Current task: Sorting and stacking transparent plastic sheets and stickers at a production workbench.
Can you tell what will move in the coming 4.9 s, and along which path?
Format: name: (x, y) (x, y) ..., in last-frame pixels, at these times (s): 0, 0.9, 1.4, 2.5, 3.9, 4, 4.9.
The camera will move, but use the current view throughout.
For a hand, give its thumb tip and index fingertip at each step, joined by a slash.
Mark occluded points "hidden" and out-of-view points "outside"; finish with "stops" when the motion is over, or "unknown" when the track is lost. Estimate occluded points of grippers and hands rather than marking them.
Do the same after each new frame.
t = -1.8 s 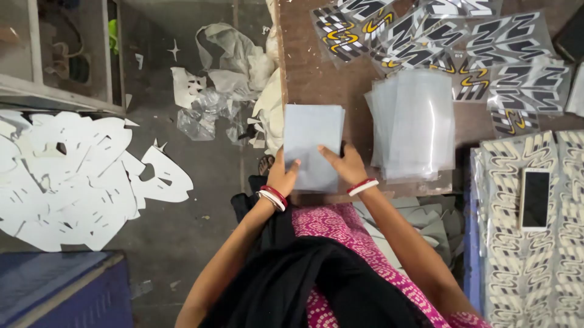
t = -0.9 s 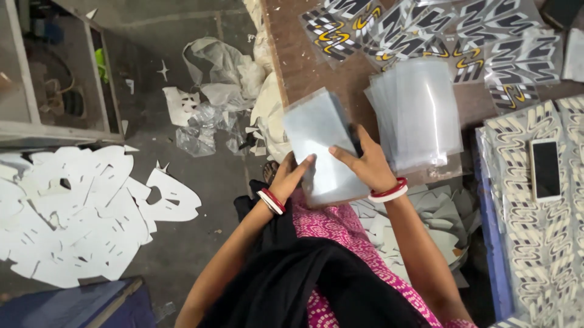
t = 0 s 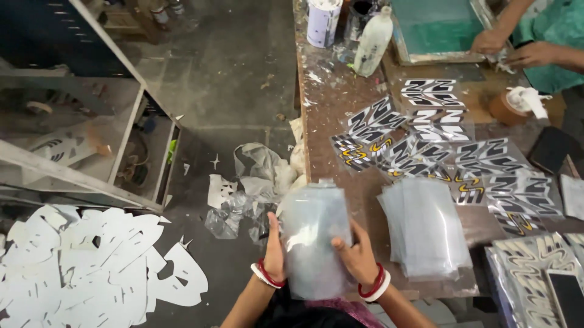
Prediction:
stack of transparent plastic sheets: (317, 241) (323, 230) (310, 223) (309, 199) (307, 244) (307, 240) (331, 222)
left hand: (270, 215)/(302, 210) (278, 224)/(303, 203) (318, 244)/(293, 219) (306, 211)/(280, 194) (261, 212)/(295, 210) (258, 212)/(293, 210) (319, 231)/(304, 201)
right hand: (332, 242)/(331, 223) (359, 210)/(333, 210) (322, 232)/(323, 212) (337, 211)/(330, 207) (346, 229)/(320, 224) (350, 226)/(332, 218) (350, 232)/(358, 209)

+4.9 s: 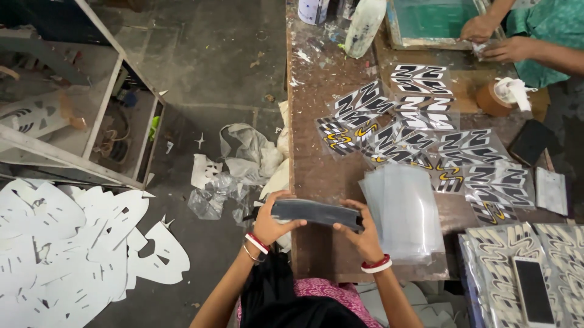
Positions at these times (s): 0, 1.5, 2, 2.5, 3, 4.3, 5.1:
stack of transparent plastic sheets: (316, 215) (300, 159) (287, 149) (306, 193) (362, 254) (328, 233) (303, 245)
left hand: (303, 224)/(289, 193) (274, 188)/(291, 175) (273, 168)/(275, 168) (309, 220)/(302, 200) (331, 269)/(337, 223) (312, 236)/(309, 199) (261, 197)/(303, 206)
right hand: (335, 226)/(345, 203) (264, 232)/(298, 183) (267, 253)/(275, 212) (333, 173)/(343, 151) (332, 226)/(265, 220) (338, 251)/(361, 223) (321, 250)/(315, 223)

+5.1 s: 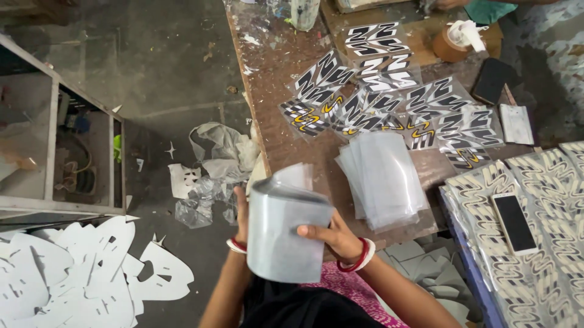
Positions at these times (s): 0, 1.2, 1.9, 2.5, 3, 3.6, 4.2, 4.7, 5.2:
stack of transparent plastic sheets: (287, 228) (309, 198) (290, 193) (265, 241) (304, 208) (278, 187) (240, 143) (314, 194) (306, 203)
left hand: (236, 190)/(282, 188) (291, 206)/(280, 187) (258, 205)/(275, 200) (231, 212)/(275, 193) (295, 226)/(283, 202) (290, 216)/(286, 207) (268, 178)/(232, 164) (311, 220)/(298, 196) (298, 204)/(288, 200)
right hand: (302, 230)/(294, 203) (329, 207)/(335, 185) (290, 195)/(310, 181) (300, 224)/(279, 203) (321, 185)/(311, 177) (304, 212)/(302, 188) (261, 266)/(268, 205) (329, 221)/(339, 188) (316, 208)/(323, 206)

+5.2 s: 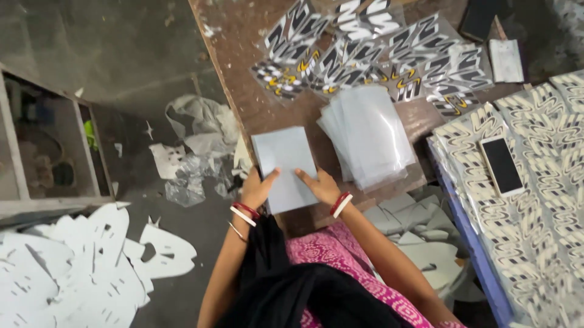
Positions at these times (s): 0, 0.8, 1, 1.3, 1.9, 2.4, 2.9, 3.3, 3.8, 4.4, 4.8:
stack of transparent plastic sheets: (286, 169) (258, 135) (260, 132) stops
stack of transparent plastic sheets: (368, 135) (368, 135) (368, 135) (368, 135) (357, 131) (368, 131) (355, 120) (305, 173) (293, 187) (301, 185) (277, 198)
left hand: (278, 170)/(269, 167) (255, 141)/(234, 144) (257, 139)/(237, 143) (254, 140)/(230, 130) (352, 149)/(323, 143) (357, 150)/(324, 142) (355, 143)/(328, 131) (296, 201)/(296, 193) (304, 213)/(299, 206) (309, 219)/(307, 209) (305, 212)/(301, 202)
right hand: (298, 172)/(305, 168) (269, 138)/(280, 135) (273, 137)/(290, 134) (351, 135)/(356, 124) (375, 119)/(385, 116) (376, 116)/(373, 120) (361, 131)/(369, 105) (335, 177)/(322, 150) (310, 195)/(297, 164) (314, 192)/(300, 162) (304, 198)/(294, 175)

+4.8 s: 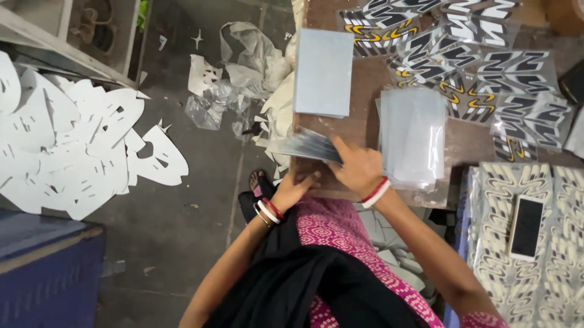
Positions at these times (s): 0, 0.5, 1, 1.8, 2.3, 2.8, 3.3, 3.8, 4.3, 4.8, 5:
stack of transparent plastic sheets: (312, 149) (351, 137) (362, 138) (342, 125) (339, 129) (345, 146) (338, 130) (342, 131) (336, 120) (336, 120) (338, 130)
left hand: (316, 177)/(316, 167) (335, 155)/(325, 127) (339, 153)/(326, 126) (348, 147)/(312, 114) (332, 142)/(315, 125) (347, 165)/(315, 108) (341, 152)/(301, 100) (340, 144)/(313, 112) (329, 129)/(311, 108) (326, 131)/(308, 116) (330, 143)/(305, 122)
right hand: (329, 164)/(332, 137) (355, 151)/(363, 127) (357, 155)/(353, 141) (371, 140)/(374, 113) (346, 148)/(343, 138) (352, 163)/(371, 109) (350, 150)/(364, 103) (344, 145)/(359, 103) (338, 137)/(343, 116) (340, 140)/(353, 117) (342, 147)/(359, 122)

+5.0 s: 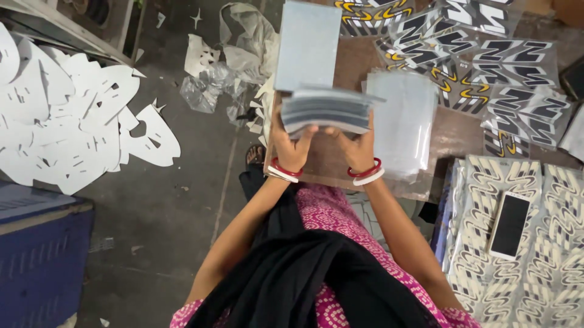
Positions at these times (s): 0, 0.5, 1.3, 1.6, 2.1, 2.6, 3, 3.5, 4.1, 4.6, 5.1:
stack of transparent plastic sheets: (327, 111) (334, 117) (333, 111) (327, 112) (324, 122) (324, 151) (320, 133) (324, 121) (329, 138) stops
stack of transparent plastic sheets: (401, 122) (401, 122) (401, 122) (401, 122) (401, 122) (401, 122) (401, 122) (401, 122) (401, 122) (410, 109) (421, 113)
left hand: (315, 123)/(292, 101) (335, 130)/(305, 92) (312, 132)/(301, 113) (308, 136)/(298, 118) (304, 143)/(287, 125) (311, 185)/(301, 160) (305, 162)/(303, 155) (304, 153)/(300, 156) (338, 156)/(336, 153) (400, 110)/(367, 90) (406, 117)/(380, 98)
right hand: (330, 129)/(349, 104) (345, 127)/(358, 96) (327, 133)/(330, 123) (321, 137)/(323, 128) (319, 145)/(322, 137) (326, 180)/(331, 170) (324, 161)/(328, 158) (342, 145)/(355, 147) (441, 141)/(452, 140) (425, 103)/(429, 120) (422, 96)/(438, 113)

